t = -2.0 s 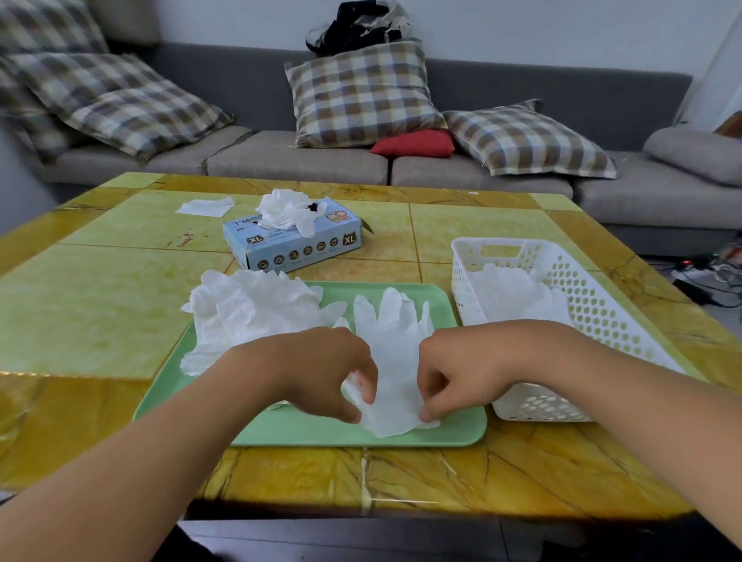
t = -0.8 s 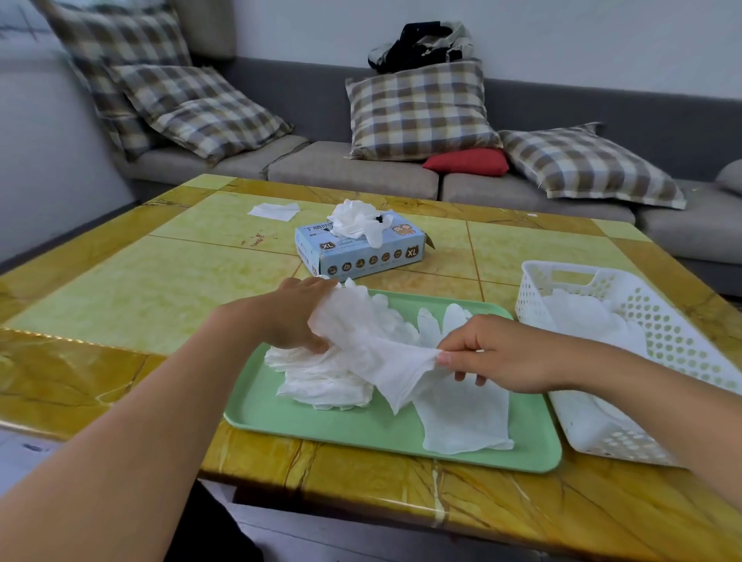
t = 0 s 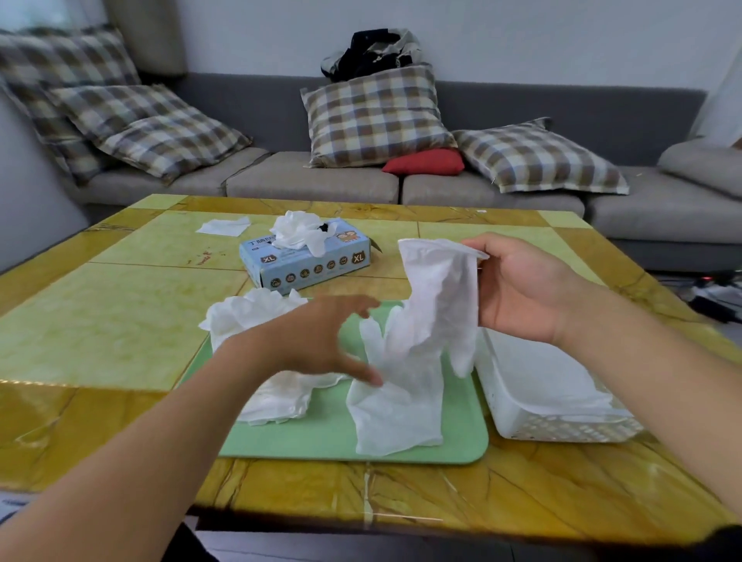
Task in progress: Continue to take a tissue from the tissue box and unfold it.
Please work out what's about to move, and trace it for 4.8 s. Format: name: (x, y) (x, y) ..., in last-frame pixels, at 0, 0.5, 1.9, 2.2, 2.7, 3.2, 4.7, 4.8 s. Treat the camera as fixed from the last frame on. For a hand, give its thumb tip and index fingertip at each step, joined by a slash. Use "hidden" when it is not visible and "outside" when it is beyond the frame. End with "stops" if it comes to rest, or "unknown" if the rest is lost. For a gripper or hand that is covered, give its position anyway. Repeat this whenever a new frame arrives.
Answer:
white disposable glove: (397, 400) (397, 400) (397, 400) (404, 357) (384, 412) stops
white disposable glove: (438, 301) (438, 298) (467, 281) (462, 288) (421, 317) (391, 335) (386, 376) (386, 378)
left hand: (385, 380)/(383, 312) (329, 367)/(341, 334) (367, 343)/(346, 285) (424, 440)/(419, 398) (404, 294)/(403, 290) (381, 280)/(388, 298) (354, 424)/(351, 420) (355, 426)/(353, 421)
right hand: (454, 246)/(450, 258) (434, 260)/(430, 254) (459, 232)/(449, 229) (457, 232)/(449, 237) (410, 260)/(390, 281) (399, 283)/(382, 301) (404, 426)/(422, 422) (403, 434)/(424, 427)

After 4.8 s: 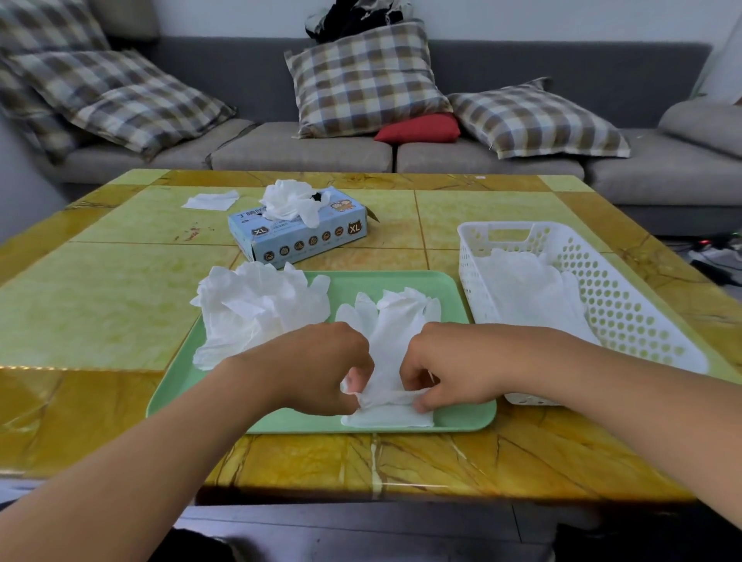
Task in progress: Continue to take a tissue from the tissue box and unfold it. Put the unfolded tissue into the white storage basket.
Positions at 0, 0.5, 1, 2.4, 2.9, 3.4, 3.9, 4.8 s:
white disposable glove: (391, 348) (394, 357) (391, 353) (398, 361) (397, 357) (405, 360) stops
left hand: (360, 398)/(358, 393) (381, 355)/(356, 325) (383, 354)/(353, 322) (379, 367)/(353, 322) (380, 367)/(349, 322) (384, 370)/(387, 302) (384, 368)/(375, 324) (388, 364)/(393, 310)
right hand: (409, 404)/(431, 396) (369, 308)/(390, 289) (365, 280)/(363, 274) (355, 315)/(392, 304) (390, 267)/(389, 274) (395, 303)/(393, 296) (395, 286)/(393, 286) (405, 308)/(419, 297)

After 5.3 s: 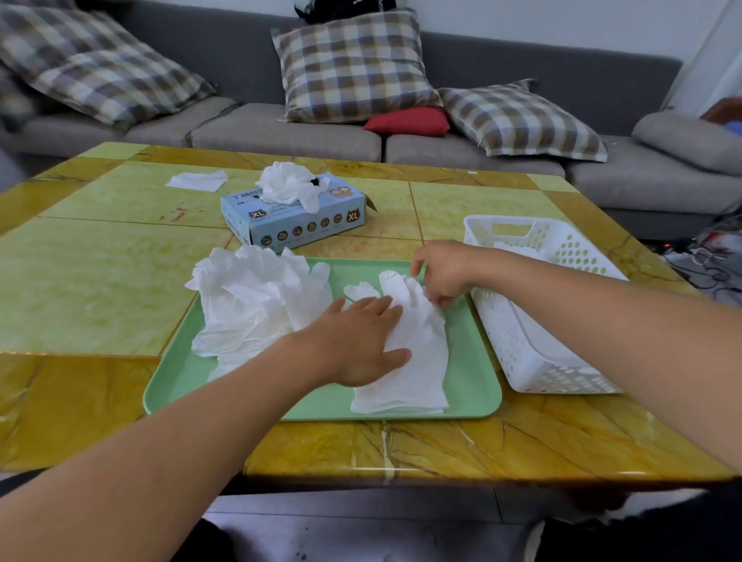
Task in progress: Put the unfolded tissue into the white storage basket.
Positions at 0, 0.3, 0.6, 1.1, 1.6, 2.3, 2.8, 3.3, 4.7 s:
white disposable glove: (412, 345) (399, 356) (402, 334) (418, 284) (520, 238) (641, 242) (587, 263) (602, 293) (545, 307)
left hand: (406, 347)/(400, 300) (399, 347)/(392, 339) (383, 398)/(388, 381) (408, 247)/(412, 249) (552, 169)/(548, 177) (642, 126)/(636, 140) (565, 238)/(558, 235) (556, 330)/(573, 344) (353, 250)/(347, 237)
right hand: (435, 293)/(419, 277) (442, 365)/(420, 364) (426, 397)/(405, 392) (451, 244)/(445, 249) (568, 156)/(531, 161) (684, 122)/(648, 128) (620, 230)/(621, 222) (608, 330)/(590, 326) (423, 269)/(412, 242)

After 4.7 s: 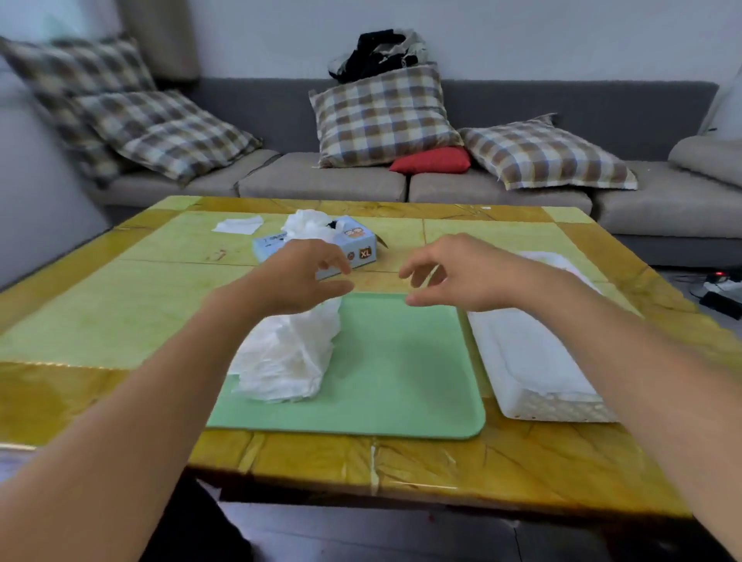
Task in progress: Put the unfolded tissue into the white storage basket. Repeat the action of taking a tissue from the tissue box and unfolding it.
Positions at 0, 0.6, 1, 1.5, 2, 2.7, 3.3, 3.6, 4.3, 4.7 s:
white disposable glove: (290, 338) (277, 325) (289, 318) (389, 305) (397, 319) (408, 342) (417, 265) (397, 344) (405, 368) (394, 365)
left hand: (351, 287)/(348, 275) (274, 349)/(269, 294) (276, 343)/(261, 289) (337, 296)/(341, 262) (398, 315)/(392, 296) (391, 298)/(399, 305) (389, 236)/(395, 224) (383, 392)/(388, 383) (413, 392)/(386, 340) (396, 383)/(389, 336)
right hand: (406, 303)/(401, 279) (304, 323)/(301, 321) (324, 349)/(328, 348) (418, 285)/(393, 293) (429, 295)/(419, 284) (411, 301)/(399, 302) (425, 251)/(418, 238) (425, 368)/(418, 369) (412, 332)/(430, 322) (394, 297)/(398, 284)

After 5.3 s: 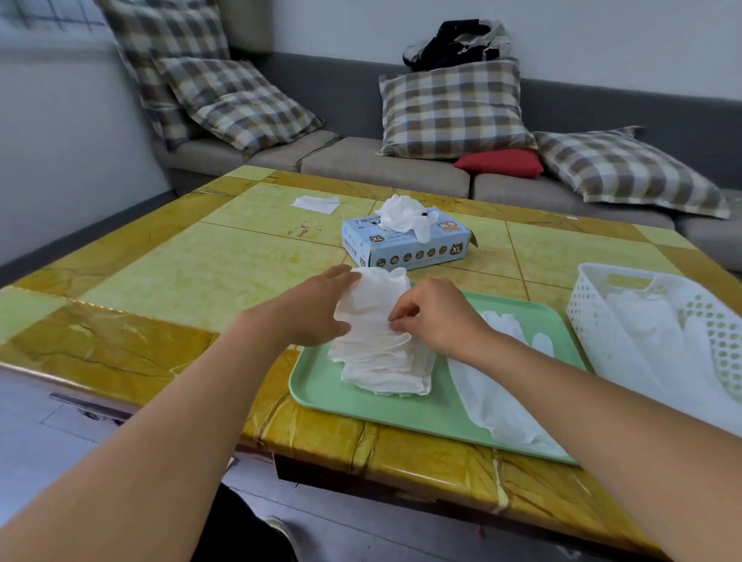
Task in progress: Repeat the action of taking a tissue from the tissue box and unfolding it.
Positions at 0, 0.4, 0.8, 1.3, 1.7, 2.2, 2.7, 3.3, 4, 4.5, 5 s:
white disposable glove: (373, 307) (416, 308) (549, 339) (557, 341) (561, 340) (529, 353) (503, 336) (514, 370) (528, 372) (527, 368) (569, 329)
left hand: (347, 327)/(358, 270) (358, 333)/(368, 249) (545, 300)/(528, 278) (573, 277)/(552, 300) (550, 277)/(559, 296) (520, 284)/(527, 305) (481, 354)/(484, 353) (481, 403)/(484, 399) (540, 426)/(514, 400) (527, 451)/(518, 389) (572, 260)/(576, 253)
right hand: (394, 324)/(389, 322) (445, 286)/(436, 297) (547, 272)/(503, 290) (571, 291)/(561, 300) (584, 290)/(562, 287) (563, 293)/(538, 294) (527, 358)/(525, 363) (584, 418)/(569, 423) (552, 443)/(537, 419) (557, 396)/(564, 404) (632, 310)/(567, 298)

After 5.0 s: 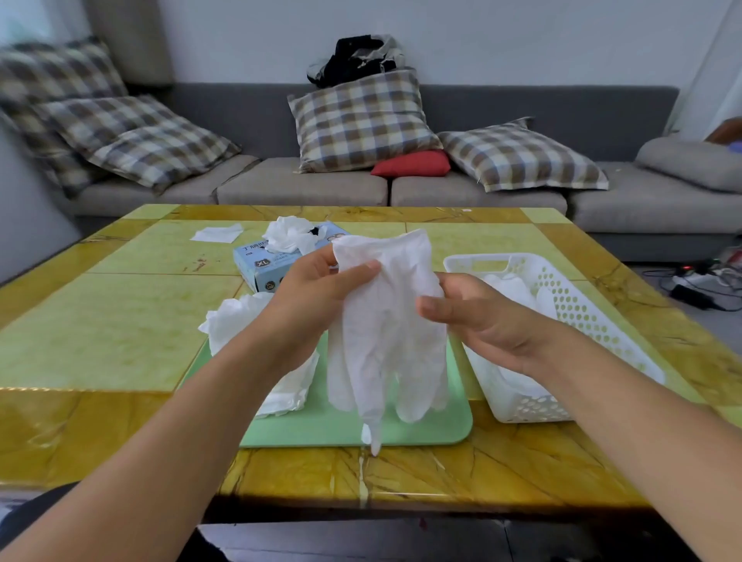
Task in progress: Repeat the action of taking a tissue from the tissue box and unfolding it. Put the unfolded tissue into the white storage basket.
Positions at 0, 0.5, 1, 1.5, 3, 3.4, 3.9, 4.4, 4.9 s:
white disposable glove: (386, 327) (418, 260) (560, 249) (548, 213) (532, 349) (526, 343) (522, 340) (515, 339) (515, 339)
left hand: (377, 265)/(384, 258) (400, 173)/(412, 181) (551, 151)/(532, 172) (539, 210)/(538, 210) (521, 371)/(510, 383) (523, 364)/(496, 327) (530, 391)/(500, 337) (377, 284)/(377, 286) (246, 348)/(244, 316)
right hand: (402, 305)/(384, 299) (452, 182)/(428, 193) (602, 160)/(581, 161) (582, 202)/(573, 192) (495, 342)/(476, 293) (549, 389)/(500, 316) (541, 384)/(488, 297) (401, 303)/(392, 289) (262, 377)/(266, 373)

